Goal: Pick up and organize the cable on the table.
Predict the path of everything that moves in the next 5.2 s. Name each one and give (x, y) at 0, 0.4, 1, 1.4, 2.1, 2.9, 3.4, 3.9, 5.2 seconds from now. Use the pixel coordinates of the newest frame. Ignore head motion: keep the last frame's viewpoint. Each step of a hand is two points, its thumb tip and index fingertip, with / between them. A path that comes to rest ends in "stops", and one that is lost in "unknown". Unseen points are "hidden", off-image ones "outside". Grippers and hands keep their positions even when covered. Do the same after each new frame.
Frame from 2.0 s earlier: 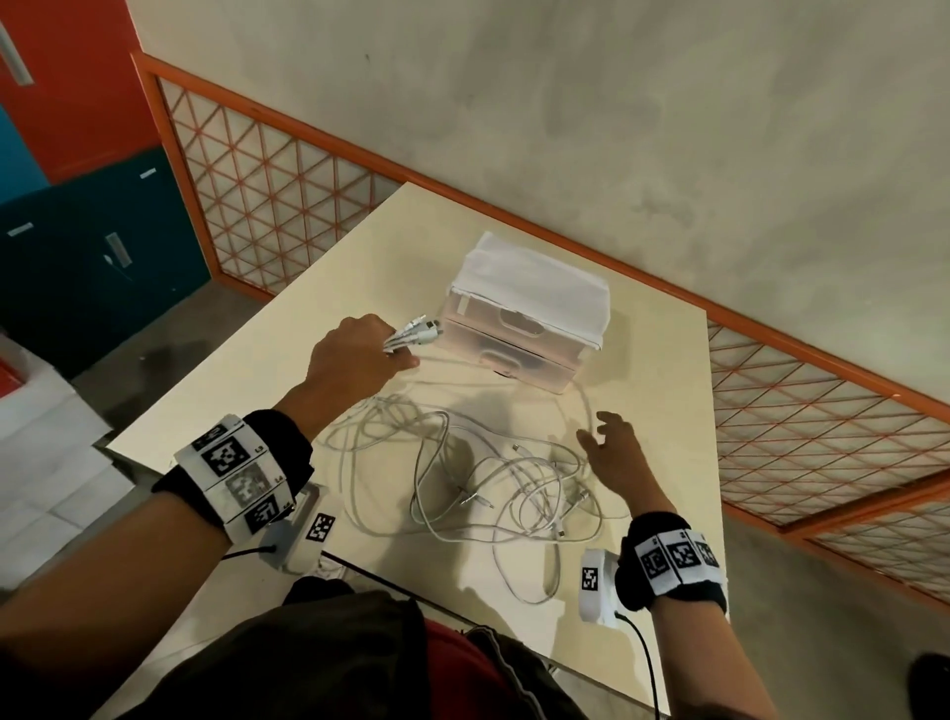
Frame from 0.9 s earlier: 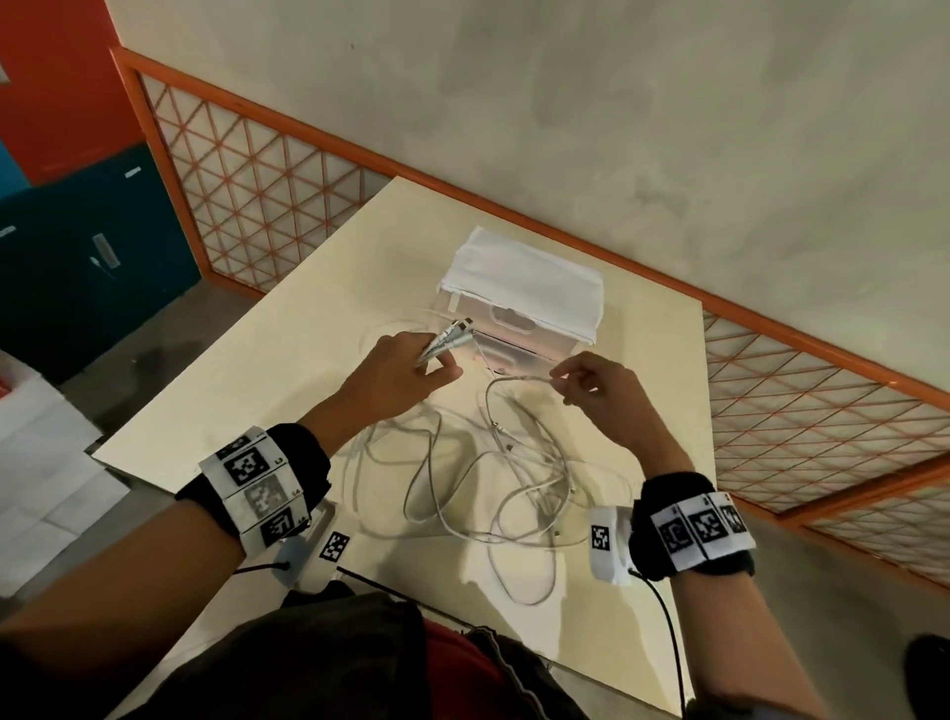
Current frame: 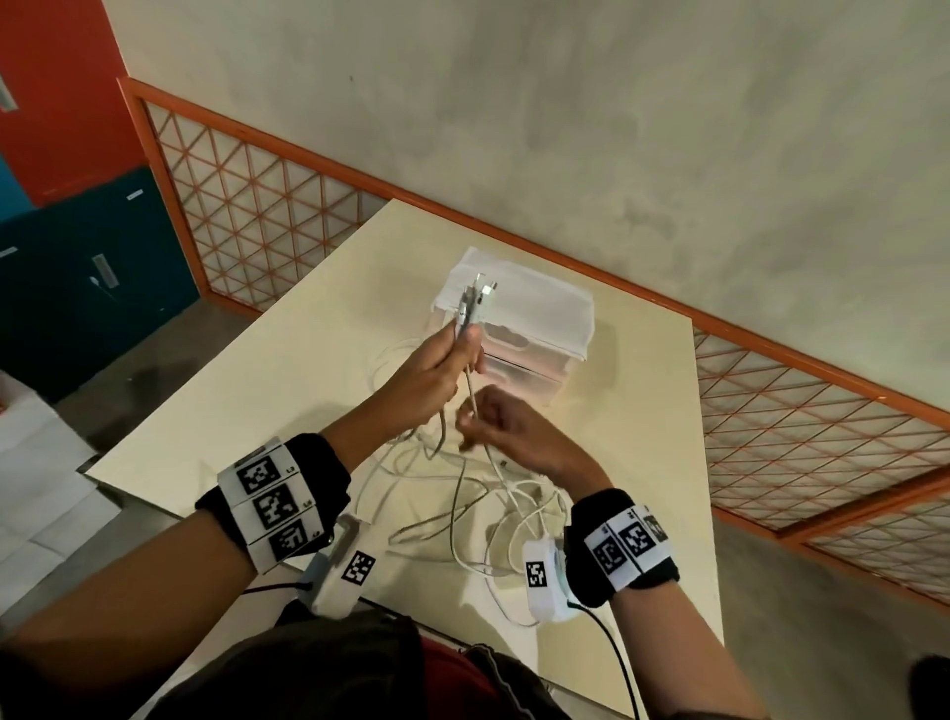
bundle of white cables: (463, 472) (457, 464) (463, 493) (459, 475) (482, 472) (493, 464) (498, 463) (487, 464) (475, 469)
left hand: (477, 326)/(480, 359) (394, 264)/(405, 275) (481, 356)/(477, 336) (395, 296)/(388, 293) (455, 333)/(452, 330) (488, 328)/(481, 310) (485, 331)/(480, 344) (493, 351)/(482, 368) (501, 370)/(512, 372)
right hand: (455, 421)/(462, 418) (534, 463)/(537, 483) (506, 402)/(506, 429) (540, 450)/(533, 470) (599, 406)/(578, 409) (550, 422)/(544, 435) (632, 415)/(611, 408) (609, 445)/(578, 418) (521, 333)/(506, 330)

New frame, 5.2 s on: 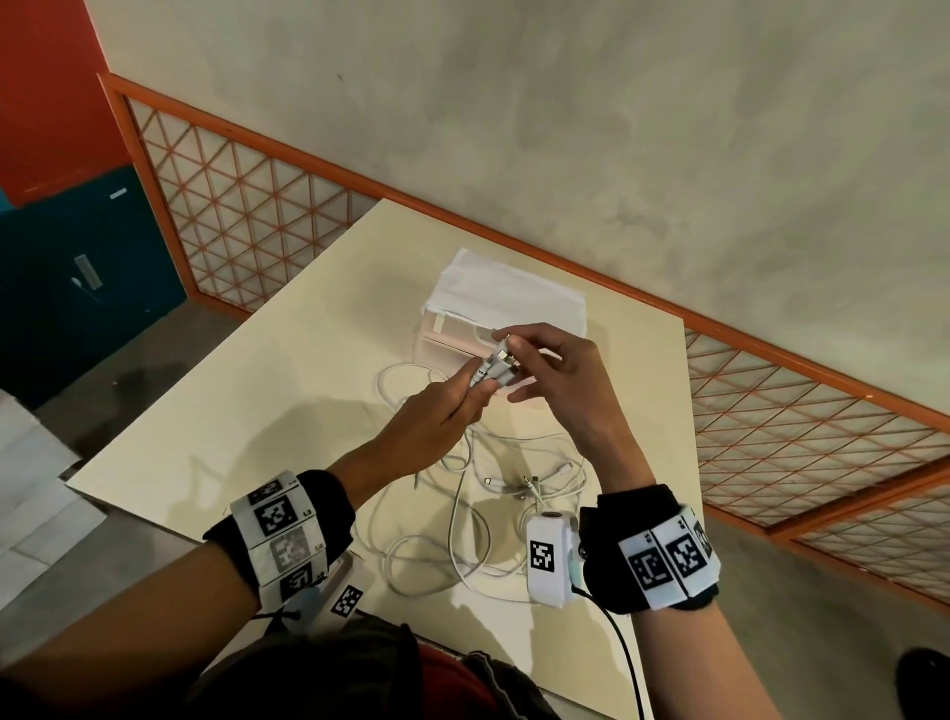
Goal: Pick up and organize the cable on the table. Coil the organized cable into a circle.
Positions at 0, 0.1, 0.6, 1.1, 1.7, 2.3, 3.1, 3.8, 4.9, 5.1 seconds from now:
bundle of white cables: (466, 478) (466, 476) (471, 476) (472, 476) (467, 473) (471, 459) (489, 411) (483, 417) (453, 338) (455, 347)
left hand: (492, 377)/(503, 378) (490, 378)/(502, 378) (506, 379)/(509, 377) (513, 383)/(524, 378) (477, 308)/(479, 355) (397, 319)/(405, 349) (393, 262)/(378, 322) (475, 380)/(478, 383) (404, 236)/(414, 267) (409, 255)/(417, 286)
right hand: (512, 340)/(497, 336) (512, 344)/(498, 344) (516, 345)/(502, 339) (510, 349)/(508, 357) (430, 437)/(434, 399) (474, 369)/(503, 418) (471, 426)/(501, 461) (500, 347)/(495, 418) (515, 452)/(544, 456) (531, 450)/(565, 457)

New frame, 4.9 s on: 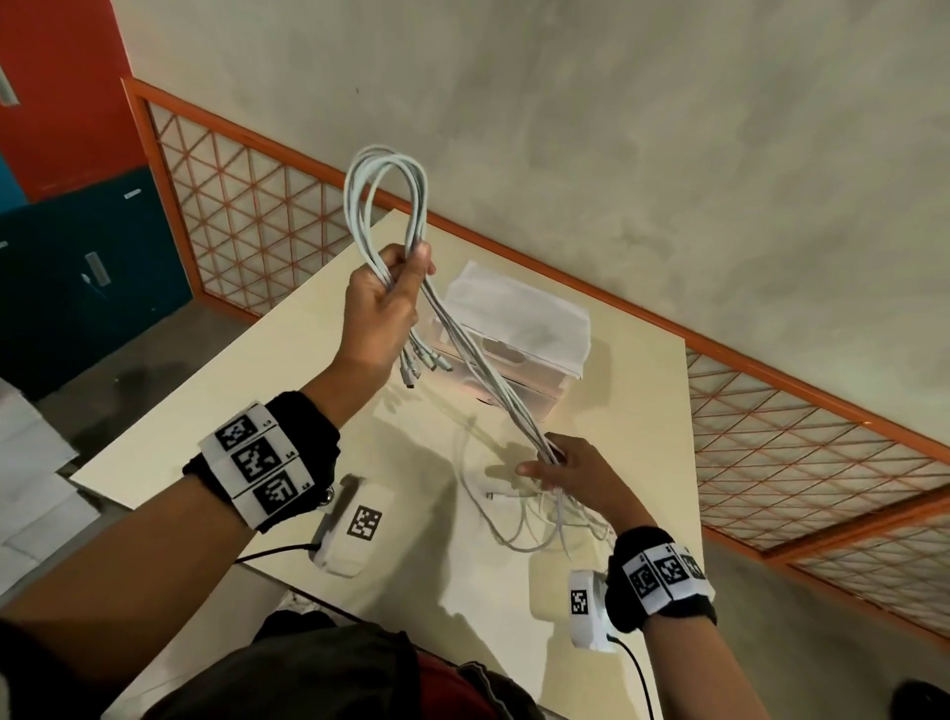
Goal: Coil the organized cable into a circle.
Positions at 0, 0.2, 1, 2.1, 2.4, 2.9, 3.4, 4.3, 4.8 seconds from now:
bundle of white cables: (463, 349) (464, 358) (478, 442) (458, 360) (467, 368) (469, 354) (469, 379) (453, 486) (487, 471)
left hand: (421, 248)/(430, 278) (424, 266)/(430, 297) (496, 391)/(492, 417) (458, 309)/(416, 321) (477, 322)/(433, 329) (476, 297)/(436, 312) (468, 330)/(434, 337) (491, 362)/(477, 406) (465, 328)/(448, 383)
right hand: (518, 465)/(548, 469) (534, 463)/(568, 471) (487, 425)/(511, 435) (552, 429)/(543, 423) (539, 428)/(522, 432) (473, 429)/(502, 453) (577, 446)/(583, 446) (478, 387)/(470, 391) (519, 360)/(551, 375)

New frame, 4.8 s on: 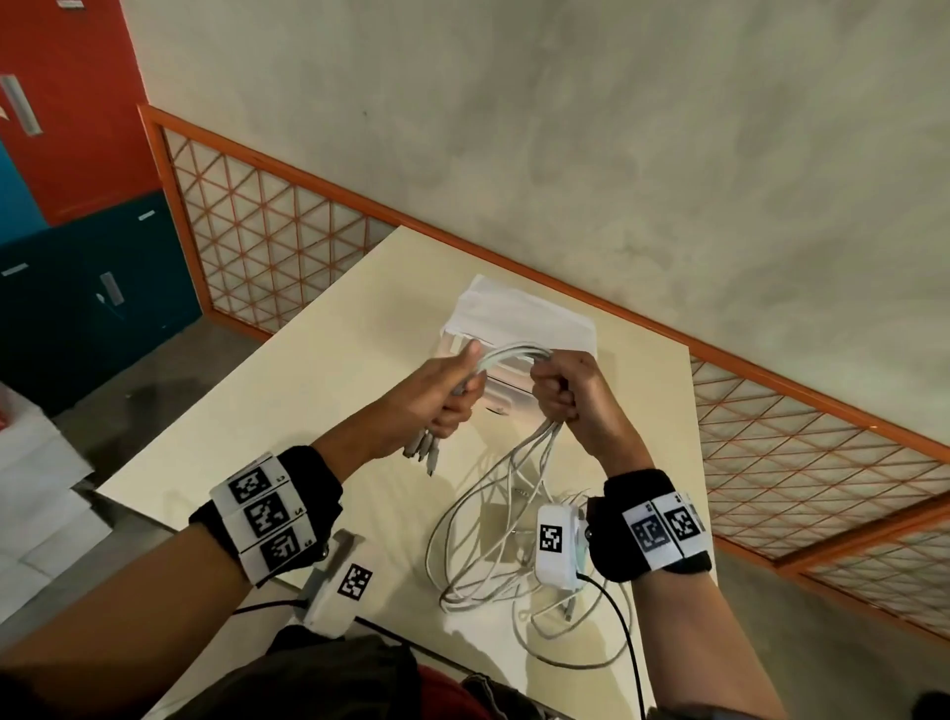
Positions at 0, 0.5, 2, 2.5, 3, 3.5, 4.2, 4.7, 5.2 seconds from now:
bundle of white cables: (505, 475) (509, 462) (472, 462) (494, 386) (465, 413) (480, 407) (530, 393) (529, 386) (542, 404)
left hand: (481, 338)/(466, 391) (470, 328)/(467, 361) (540, 391)/(516, 423) (482, 298)/(484, 335) (450, 282)/(462, 316) (474, 284)/(470, 327) (550, 324)/(547, 365) (553, 344)/(539, 394) (555, 345)/(556, 427)
right hand: (533, 368)/(564, 382) (531, 339)/(527, 397) (526, 310)/(525, 362) (478, 383)/(491, 411) (447, 438)/(447, 439) (523, 398)/(519, 430) (534, 382)/(554, 365) (543, 381)/(580, 368) (567, 354)/(584, 352)

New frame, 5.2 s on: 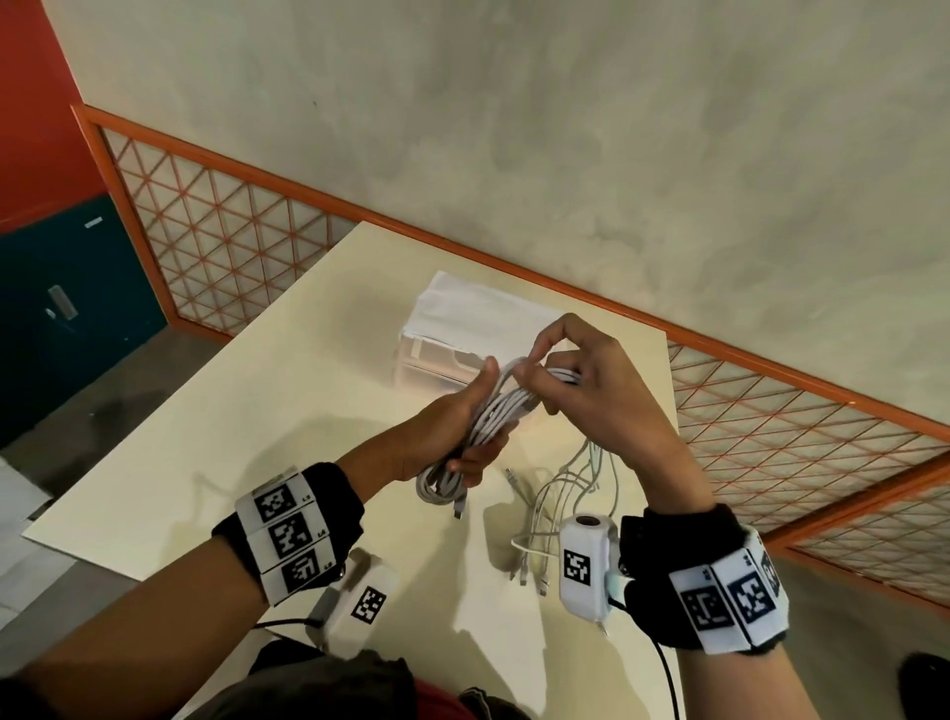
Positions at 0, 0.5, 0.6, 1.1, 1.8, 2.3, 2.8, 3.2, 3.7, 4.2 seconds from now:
bundle of white cables: (490, 419) (507, 427) (506, 424) (483, 400) (469, 412) (437, 385) (420, 381) (415, 371) (431, 389) (479, 385)
left hand: (501, 353)/(507, 443) (548, 428)/(511, 466) (536, 424)/(507, 460) (496, 363)/(483, 403) (491, 349)/(497, 393) (433, 303)/(449, 342) (388, 291)/(401, 318) (384, 280)/(395, 310) (444, 289)/(445, 322) (517, 325)/(518, 371)
right hand: (514, 363)/(534, 359) (533, 368)/(544, 351) (529, 350)/(549, 361) (535, 354)/(512, 399) (514, 342)/(476, 327) (437, 397)/(434, 337) (434, 413)/(425, 352) (447, 425)/(424, 377) (500, 421)/(498, 409) (497, 406)/(530, 361)

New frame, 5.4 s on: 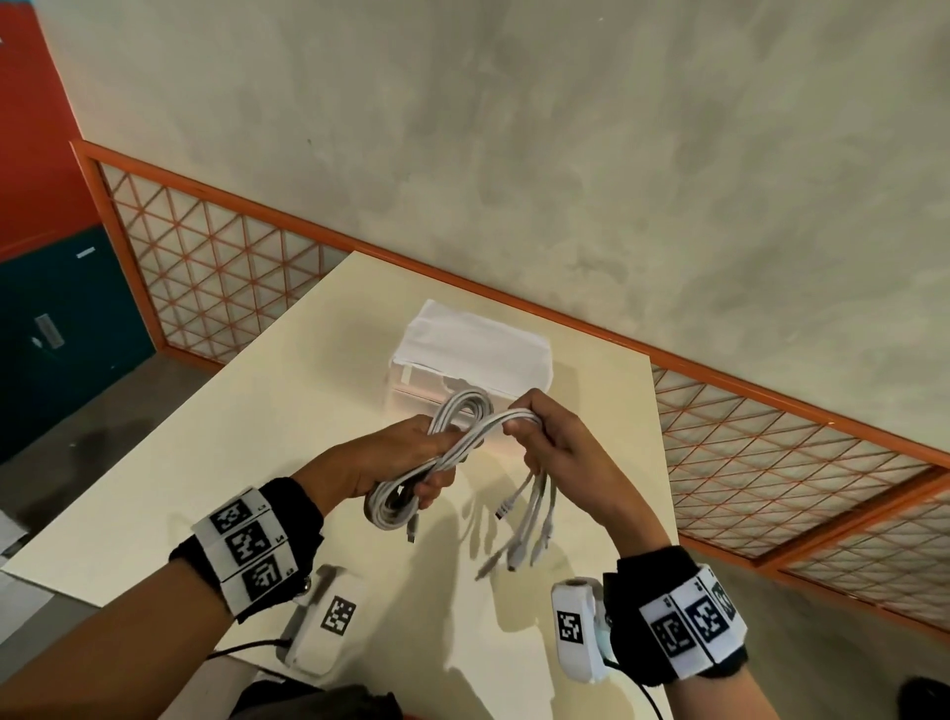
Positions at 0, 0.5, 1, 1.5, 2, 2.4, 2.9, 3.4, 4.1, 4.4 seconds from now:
bundle of white cables: (453, 453) (451, 455) (452, 460) (441, 460) (455, 435) (459, 444) (452, 457) (445, 466) (482, 445) (480, 445)
left hand: (472, 431)/(460, 460) (471, 397)/(456, 470) (494, 449)/(456, 485) (471, 427)/(457, 466) (483, 405)/(477, 440) (487, 415)/(498, 421) (482, 419)/(503, 415) (485, 439)/(490, 455) (509, 426)/(514, 431) (506, 426)/(508, 441)
right hand: (507, 419)/(513, 435) (473, 405)/(502, 426) (467, 404)/(492, 433) (509, 408)/(510, 398) (486, 417)/(466, 414) (490, 424)/(481, 391) (479, 432)/(476, 417) (491, 432)/(480, 421) (447, 480)/(445, 470) (456, 472)/(463, 470)

